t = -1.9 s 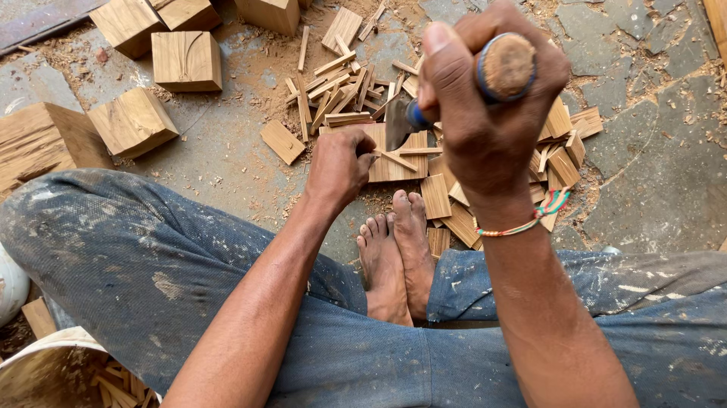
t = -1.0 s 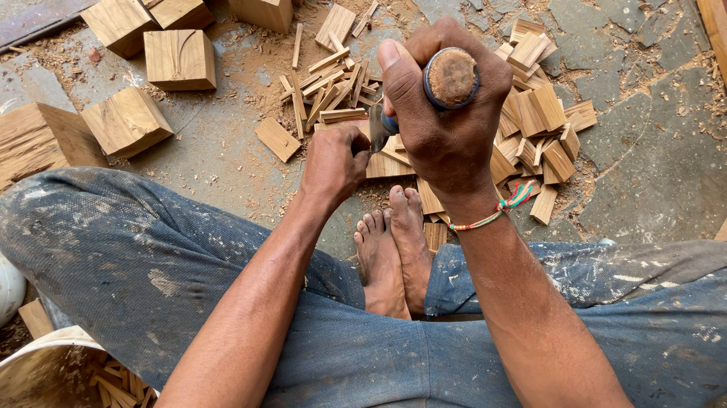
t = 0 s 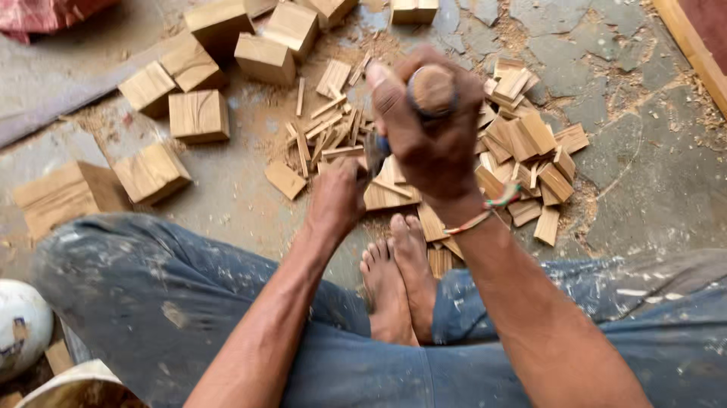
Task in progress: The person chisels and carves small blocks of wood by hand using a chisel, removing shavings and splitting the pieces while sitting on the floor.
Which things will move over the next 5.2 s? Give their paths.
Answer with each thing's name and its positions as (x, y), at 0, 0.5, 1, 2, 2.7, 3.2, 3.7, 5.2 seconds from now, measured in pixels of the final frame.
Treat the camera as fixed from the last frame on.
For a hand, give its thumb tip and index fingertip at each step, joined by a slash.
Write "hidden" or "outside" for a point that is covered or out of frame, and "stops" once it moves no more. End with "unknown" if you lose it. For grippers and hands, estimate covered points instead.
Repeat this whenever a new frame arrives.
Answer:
wide chisel with wooden handle and blue bands: (398, 128) (371, 130) (386, 127) (361, 136) (570, 285) (558, 279) (556, 279) (512, 286)
small thin wooden tile: (361, 172) (359, 168) (356, 165) hidden hidden (360, 175) (389, 164) hidden
left hand: (360, 181)/(359, 173) (364, 176)/(363, 162) (354, 170)/(352, 158) (355, 176)/(363, 157) (335, 150)/(327, 136) (358, 180)/(357, 182) (396, 174)/(390, 171) (392, 148)/(393, 120)
right hand: (374, 72)/(387, 101) (335, 93)/(352, 108) (349, 90)/(358, 107) (323, 117)/(345, 127) (662, 252)/(653, 290) (642, 255)/(633, 285) (640, 251)/(630, 280) (565, 240)/(567, 268)

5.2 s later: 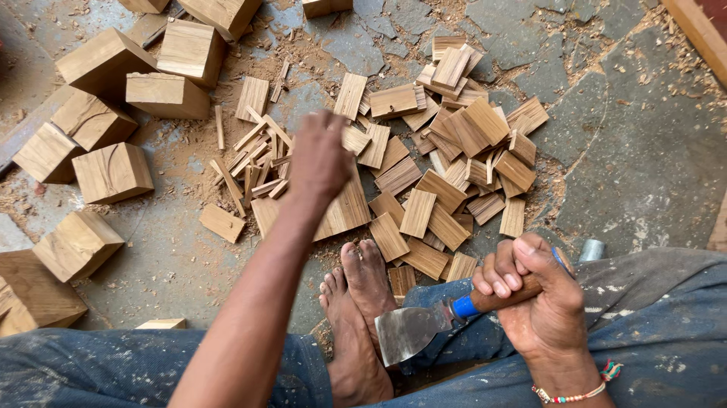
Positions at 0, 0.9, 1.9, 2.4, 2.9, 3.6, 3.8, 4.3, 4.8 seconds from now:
wide chisel with wooden handle and blue bands: (475, 303) (485, 317) (473, 304) (482, 295) (493, 248) (459, 249) stops
rectangular striped wooden tile: (394, 101) hidden (429, 189) (377, 241) (377, 230) (369, 237) (369, 242) (363, 237) (352, 226)
left hand: (344, 153)/(340, 122) (425, 106)/(435, 76) (436, 205)/(420, 177) (368, 250)/(370, 228) (373, 239)/(372, 204) (377, 254)/(387, 230) (383, 255)/(390, 231) (373, 228)/(380, 213) (369, 236)/(345, 193)
right hand: (525, 245)/(530, 275) (539, 256)/(543, 277) (517, 247)/(525, 272) (547, 238)/(545, 265) (566, 233)/(548, 255) (484, 243)/(484, 249) (476, 243)/(478, 247) (464, 242)/(468, 244) (460, 243)/(466, 244)

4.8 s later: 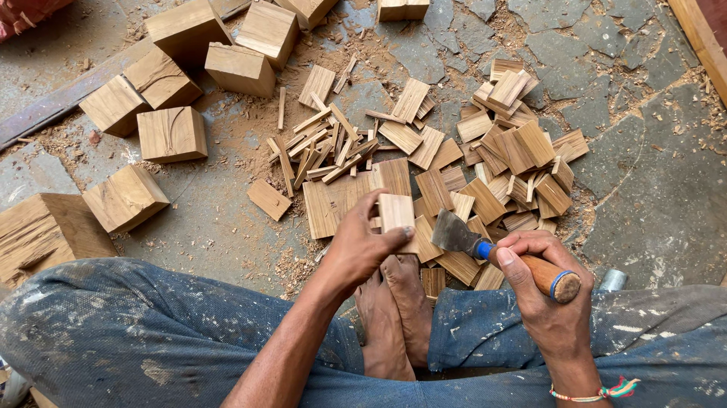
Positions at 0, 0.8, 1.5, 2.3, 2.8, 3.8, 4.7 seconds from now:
wide chisel with wooden handle and blue bands: (498, 255) (494, 254) (493, 255) (482, 265) (493, 276) (490, 258) (501, 252)
rectangular striped wooden tile: (398, 222) (384, 202) (390, 208) (393, 130) (425, 140) stops
brown wooden tile: (534, 143) (534, 143) (534, 143) (534, 143) (537, 154) (395, 218) (369, 211)
left hand: (406, 235)/(385, 191) (382, 208)/(381, 191) (378, 204)/(375, 193) (371, 141)/(360, 132) (515, 190)/(516, 142) (389, 230)/(390, 207) (383, 203)/(372, 180)
right hand: (502, 253)/(506, 254) (494, 252)/(500, 252) (493, 252)/(498, 252) (477, 270)/(486, 272) (493, 281)/(496, 281) (490, 258)/(491, 257) (510, 248)/(508, 249)

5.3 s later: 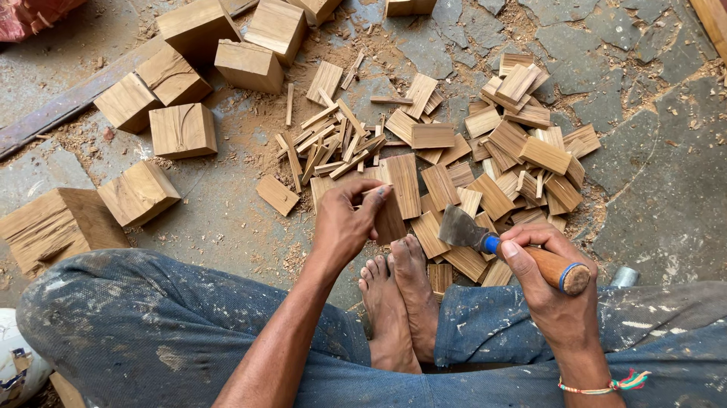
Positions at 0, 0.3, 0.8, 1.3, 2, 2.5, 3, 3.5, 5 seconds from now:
wide chisel with wooden handle and blue bands: (504, 249) (504, 248) (539, 242) (429, 171) (398, 174) (408, 172) (406, 175) (404, 175) (392, 172)
brown wooden tile: (384, 211) (377, 199) (374, 200) (373, 200) (369, 199) (371, 201) (373, 200) (372, 200) (365, 200)
left hand: (382, 194)/(383, 189) (375, 200)/(375, 191) (373, 196)/(374, 188) (370, 195)/(375, 188) (372, 192)/(378, 187) (368, 195)/(375, 186) (369, 194)/(377, 186) (369, 192)/(377, 186) (365, 189)/(369, 180)
right hand: (506, 246)/(508, 248) (507, 244)/(509, 246) (582, 211)/(575, 241) (419, 129)/(432, 163) (366, 147)/(388, 172) (382, 137)/(402, 168) (382, 140)/(399, 171) (379, 140)/(399, 171) (370, 127)/(383, 144)

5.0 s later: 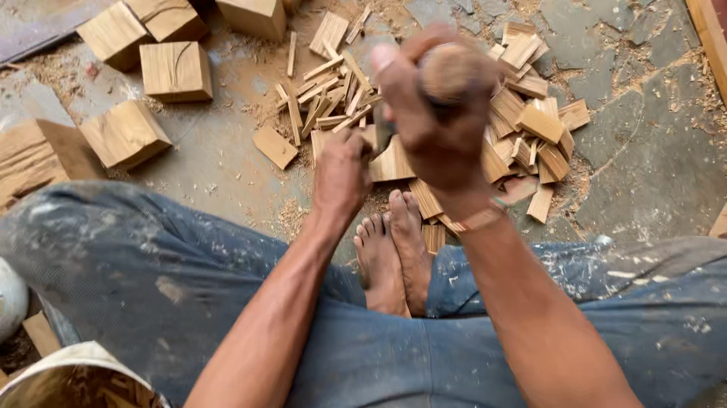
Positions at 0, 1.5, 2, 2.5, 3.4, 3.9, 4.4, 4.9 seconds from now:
wide chisel with wooden handle and blue bands: (407, 108) (402, 95) (384, 103) (384, 105) (414, 102) (413, 131) (415, 92) (392, 102)
left hand: (361, 151)/(366, 143) (355, 149)/(357, 143) (355, 149)/(358, 136) (355, 154)/(351, 140) (355, 148)/(356, 140) (346, 158)/(354, 150) (359, 155)/(367, 150) (357, 151)/(363, 145)
right hand: (389, 58)/(400, 77) (368, 42)/(384, 73) (349, 58)/(361, 76) (341, 64)/(364, 90) (394, 52)/(407, 92) (378, 83)/(391, 103) (387, 32)/(408, 66) (360, 47)/(381, 80)

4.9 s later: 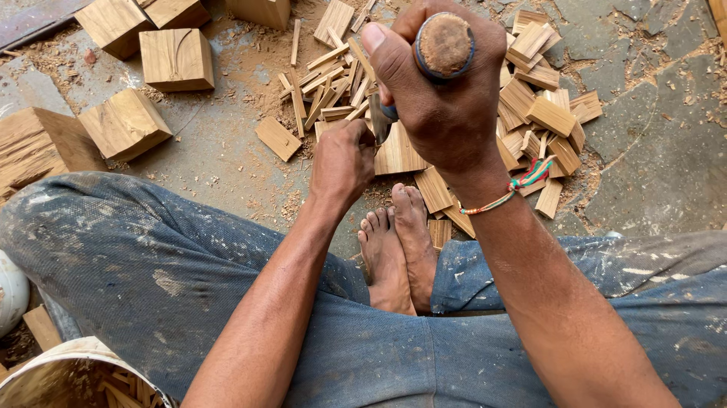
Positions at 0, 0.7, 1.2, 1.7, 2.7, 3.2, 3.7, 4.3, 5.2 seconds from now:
wide chisel with wooden handle and blue bands: (403, 91) (399, 98) (392, 100) (410, 91) (402, 101) (394, 139) (587, 209) (570, 214) (552, 209)
brown wooden tile: (370, 145) (371, 145) (364, 145) (364, 140) (366, 143) (363, 145) (396, 165) (335, 104) (328, 114)
left hand: (362, 145)/(369, 139) (363, 146)/(370, 140) (360, 144)/(363, 139) (355, 144)/(353, 139) (351, 150)/(354, 137) (347, 144)/(350, 126) (389, 155)/(390, 152) (327, 106)/(325, 110) (321, 117)/(318, 117)
right hand: (371, 31)/(391, 67) (364, 42)/(383, 80) (352, 40)/(374, 78) (370, 36)/(390, 82) (353, 48)/(376, 86) (372, 112)/(384, 115) (679, 175)/(660, 217) (653, 193)/(639, 227) (633, 187)/(622, 215)

